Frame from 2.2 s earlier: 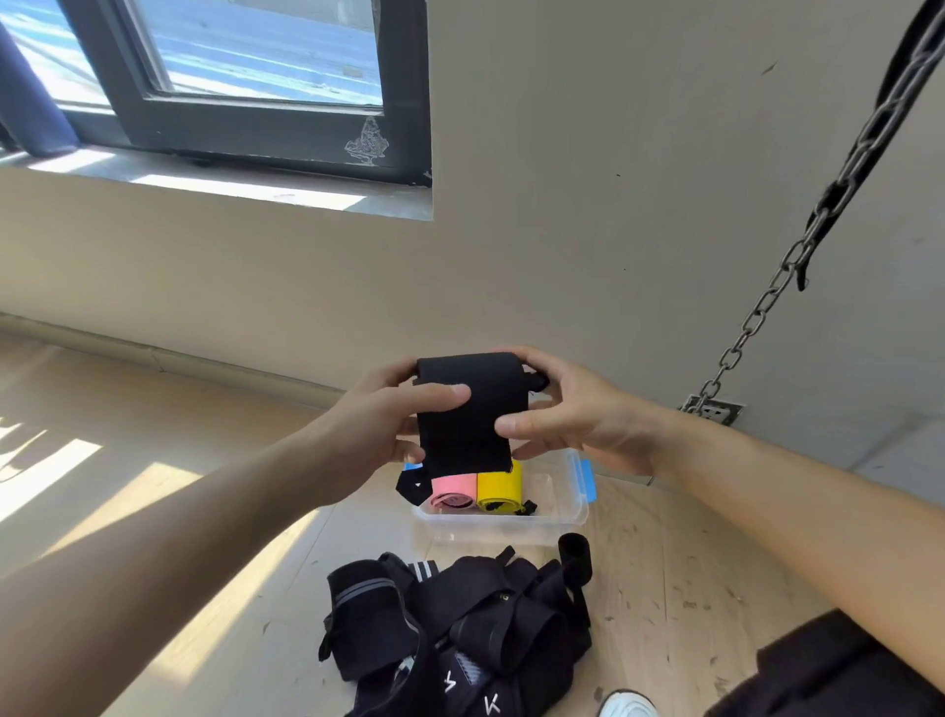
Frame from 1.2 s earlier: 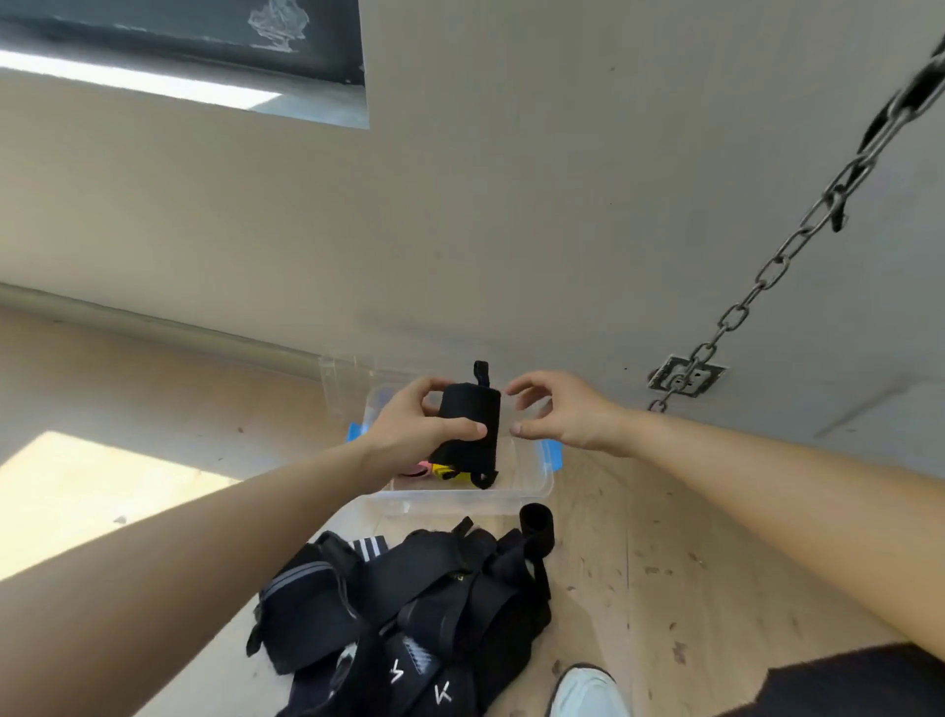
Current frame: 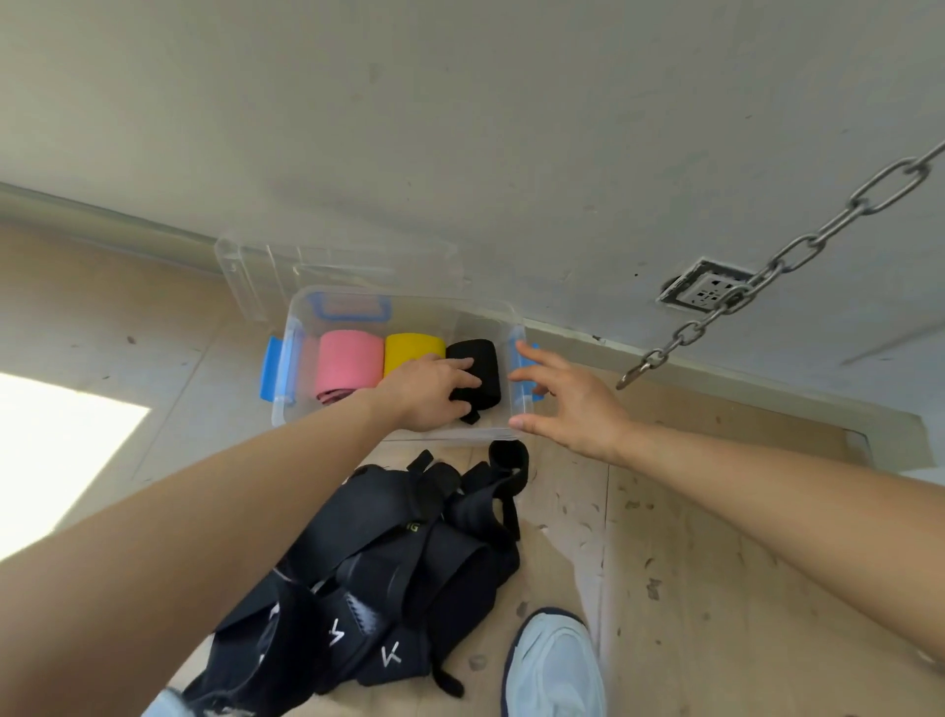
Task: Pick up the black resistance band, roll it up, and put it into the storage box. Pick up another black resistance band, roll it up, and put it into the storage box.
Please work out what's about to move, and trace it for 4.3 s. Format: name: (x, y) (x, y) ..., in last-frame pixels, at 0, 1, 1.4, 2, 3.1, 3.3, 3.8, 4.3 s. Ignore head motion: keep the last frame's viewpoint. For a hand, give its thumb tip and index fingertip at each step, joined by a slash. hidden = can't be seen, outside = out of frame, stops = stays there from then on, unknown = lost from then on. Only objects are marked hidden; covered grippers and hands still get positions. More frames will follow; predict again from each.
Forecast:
rolled black resistance band: (474, 373) (411, 490) stops
black resistance band with white label: hidden (319, 487) (326, 492) (357, 487) (319, 485) (337, 495) (376, 497) (368, 511)
black strap with two grey stripes: (147, 631) (147, 631) (147, 631) (204, 614) (82, 637) (81, 694) (118, 646) (153, 613)
black wrap with yellow lettering: hidden (397, 536) (402, 534) hidden (467, 526) stops
left hand: (464, 402)/(478, 378) (309, 487)/(282, 505) (314, 497)/(289, 508) (338, 489)/(343, 509) (314, 475)/(300, 506) (353, 470)/(345, 502) (336, 514)/(348, 509) (293, 503)/(294, 522)
right hand: (510, 422)/(505, 376) (482, 551)/(472, 528) (460, 530)/(431, 531) (422, 514)/(402, 442) (419, 477)/(427, 399) (384, 499)/(374, 459) (397, 493)/(440, 485) (436, 500)/(459, 494)

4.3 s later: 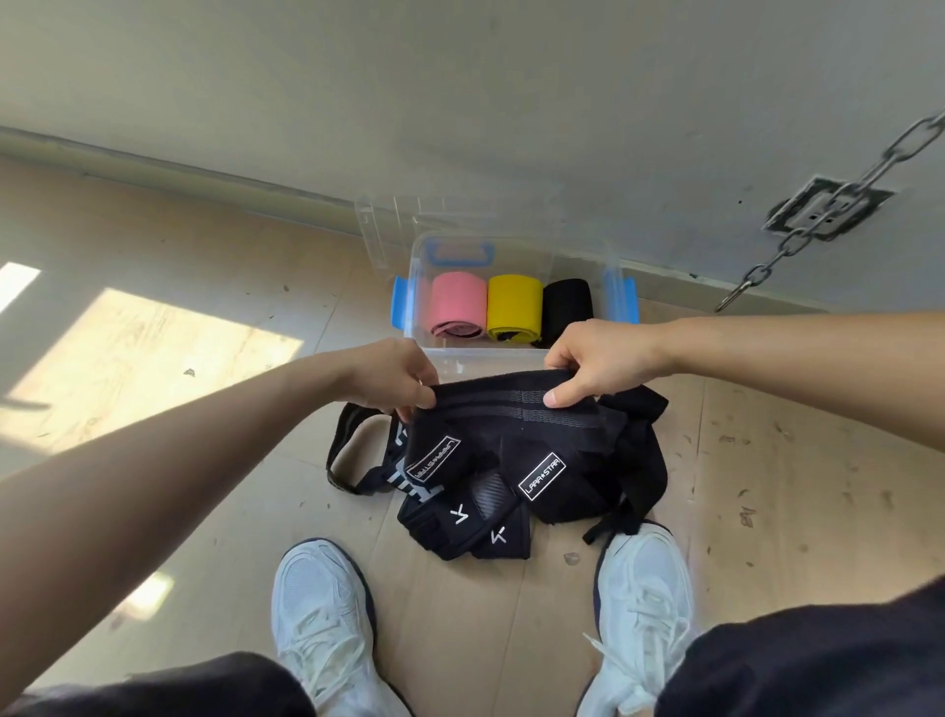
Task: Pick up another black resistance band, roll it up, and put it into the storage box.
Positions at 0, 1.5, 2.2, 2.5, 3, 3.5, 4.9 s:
black resistance band with white label: (487, 407) (488, 379) (401, 304) (382, 338) (394, 337) (412, 350) (257, 409)
black strap with two grey stripes: (349, 451) (504, 529) (477, 429) (496, 436) stops
black and white multi-striped wrap: (412, 479) (412, 479) (412, 479) (412, 479) (412, 479) (412, 479) (368, 454)
left hand: (428, 398)/(430, 412) (472, 353)/(483, 345) (363, 254)/(400, 267) (363, 289)/(371, 309) (358, 299)/(397, 266) (420, 325)/(438, 319) (275, 367)/(286, 353)
right hand: (544, 398)/(563, 397) (520, 369)/(510, 318) (494, 399)/(491, 374) (525, 396)/(509, 375) (458, 312)/(430, 372) (460, 311)/(457, 270) (402, 480)/(421, 472)

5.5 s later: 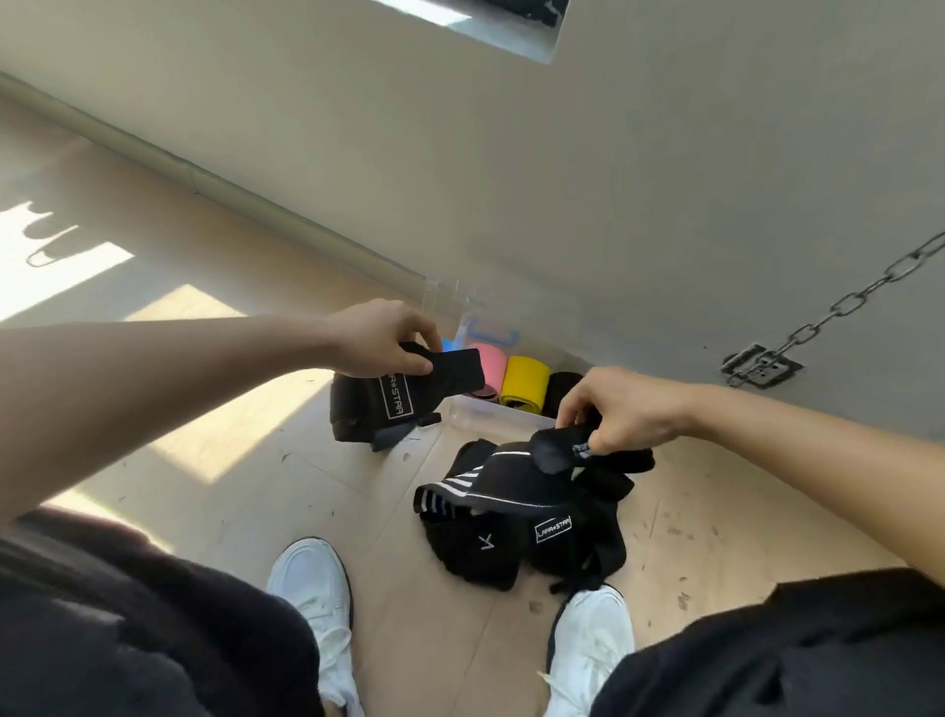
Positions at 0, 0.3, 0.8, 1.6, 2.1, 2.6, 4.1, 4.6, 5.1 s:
black resistance band with white label: (399, 393) (445, 442) (478, 474) (428, 429) (501, 389) (564, 333) (511, 401) (514, 399) (528, 388)
black strap with two grey stripes: (613, 455) (614, 472) (612, 478) (659, 459) (646, 420) (668, 392) (604, 418) stops
black and white multi-striped wrap: (487, 485) (513, 508) (549, 518) (507, 477) stops
left hand: (429, 361)/(437, 350) (488, 418)/(514, 395) (553, 456)/(561, 450) (481, 425)/(501, 371) (543, 358)/(542, 358) (506, 365)/(512, 359) (531, 356)/(563, 366) (529, 367)/(549, 367) (538, 389)/(544, 373)
right hand: (590, 447)/(559, 440) (576, 465)/(564, 458) (577, 461)/(564, 453) (639, 399)/(639, 408) (622, 316)/(592, 330) (670, 248)/(653, 259) (549, 374)/(559, 369) (543, 379)/(576, 350) (552, 374)/(565, 371)

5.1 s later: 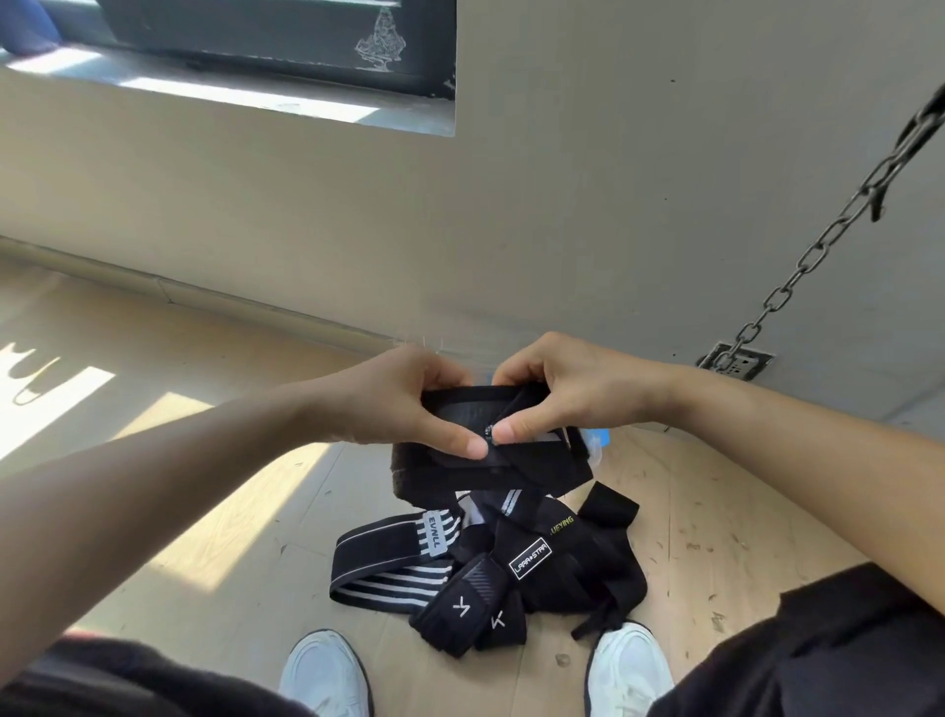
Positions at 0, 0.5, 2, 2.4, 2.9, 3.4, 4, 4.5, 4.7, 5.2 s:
black resistance band with white label: (472, 451) (469, 434) (511, 372) (481, 402) (494, 369) (484, 357) (497, 349) (510, 331) (502, 353) (492, 344)
black strap with two grey stripes: (546, 463) (531, 444) (518, 483) (518, 466) (501, 475) hidden hidden hidden hidden hidden
left hand: (482, 451)/(482, 435) (501, 448)/(478, 420) (461, 404)/(489, 383) (464, 369)/(472, 362) (474, 359)/(448, 290) (465, 330)/(467, 309) (497, 308)/(488, 287) (489, 344)/(492, 296) (484, 334)/(483, 318) (471, 312)/(479, 322)
right hand: (494, 431)/(507, 425) (482, 390)/(502, 409) (527, 334)/(530, 290) (520, 344)/(508, 332) (516, 327)/(507, 320) (498, 346)/(502, 276) (527, 303)/(521, 284) (541, 289)/(537, 275) (531, 314)/(519, 316) (521, 349)/(507, 280)

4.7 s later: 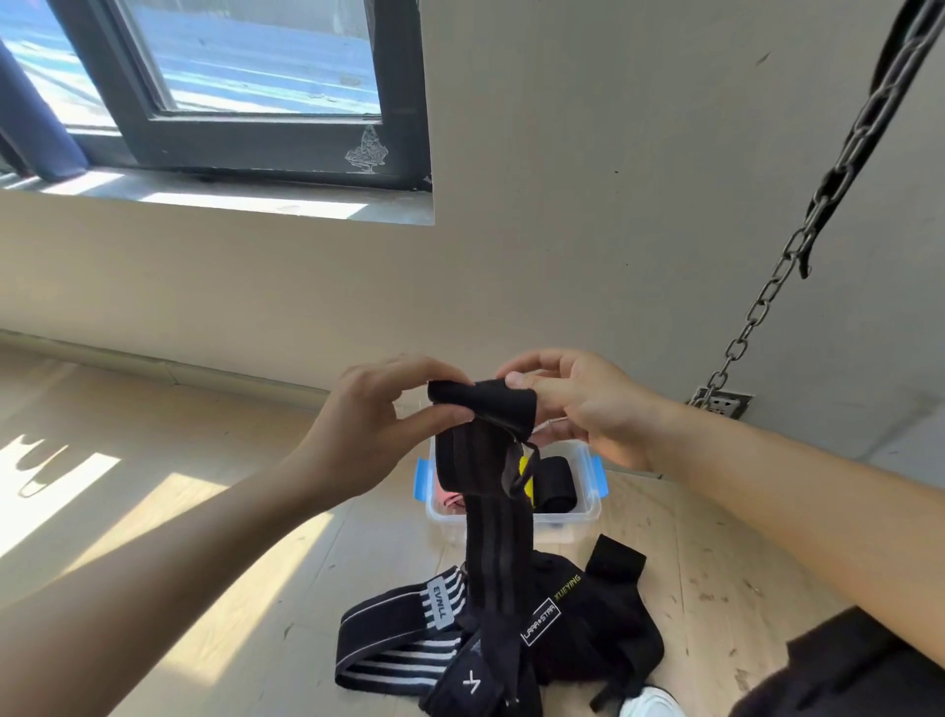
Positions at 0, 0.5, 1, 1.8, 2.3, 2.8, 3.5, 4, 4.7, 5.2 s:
black resistance band with white label: (484, 421) (474, 414) (486, 413) (485, 406) (469, 341) (495, 320) (471, 339) (468, 339) (465, 349) (456, 336)
left hand: (465, 407)/(464, 392) (453, 387)/(462, 394) (467, 403)/(468, 379) (463, 391)/(470, 384) (458, 333)/(459, 312) (480, 293)/(486, 316) (458, 337)/(461, 321) (455, 330)/(458, 326) (456, 323)/(467, 345) (443, 327)/(451, 318)
right hand: (509, 383)/(499, 385) (501, 418)/(482, 357) (506, 390)/(497, 373) (497, 392)/(485, 367) (493, 313)/(478, 318) (510, 312)/(499, 286) (483, 328)/(476, 316) (481, 341)/(473, 314) (479, 359)/(472, 328) (486, 302)/(466, 333)

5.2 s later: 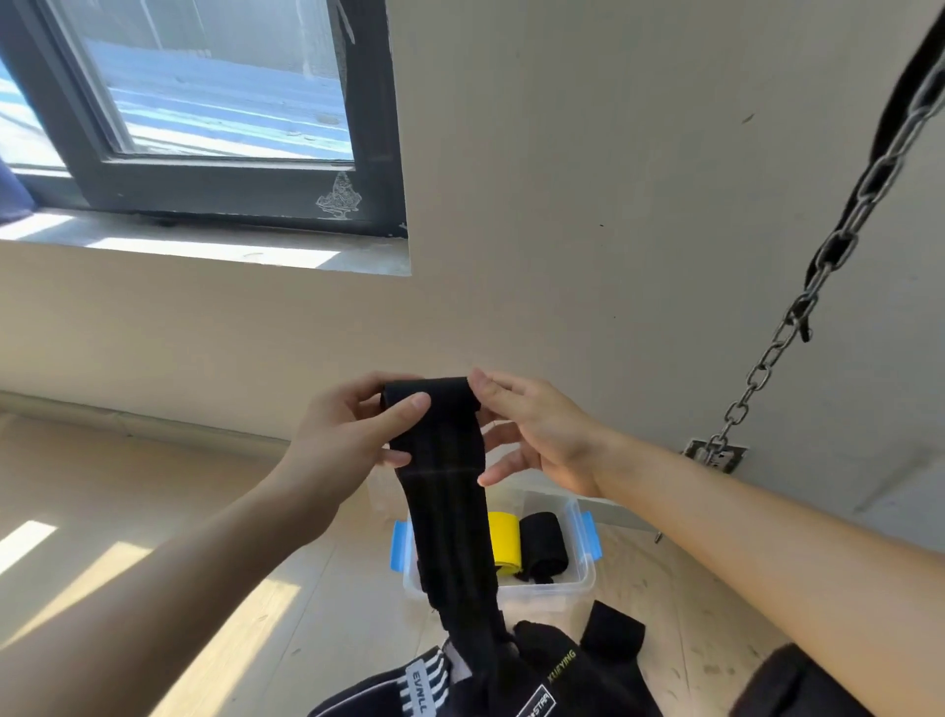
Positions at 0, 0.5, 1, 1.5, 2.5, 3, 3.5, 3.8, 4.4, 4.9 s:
black resistance band with white label: (434, 409) (443, 417) (441, 422) (442, 422) (448, 424) (448, 429) (445, 434) (447, 427) (444, 437) (453, 423)
black strap with two grey stripes: hidden hidden hidden hidden (427, 620) (434, 631) (445, 614) (478, 635) (404, 602) (441, 564)
left hand: (419, 401)/(428, 389) (435, 433)/(431, 387) (425, 409)/(430, 404) (433, 444)/(427, 387) (445, 450)/(441, 396) (438, 406)/(453, 421) (444, 450)/(443, 408) (449, 447)/(453, 411) (444, 435)/(437, 414) (455, 455)/(429, 400)
right hand: (467, 373)/(446, 404) (465, 399)/(456, 386) (463, 425)/(454, 384) (457, 413)/(448, 399) (458, 407)/(449, 412) (459, 443)/(454, 400) (459, 403)/(443, 431) (463, 415)/(448, 406) (461, 449)/(447, 402) (466, 401)/(452, 400)

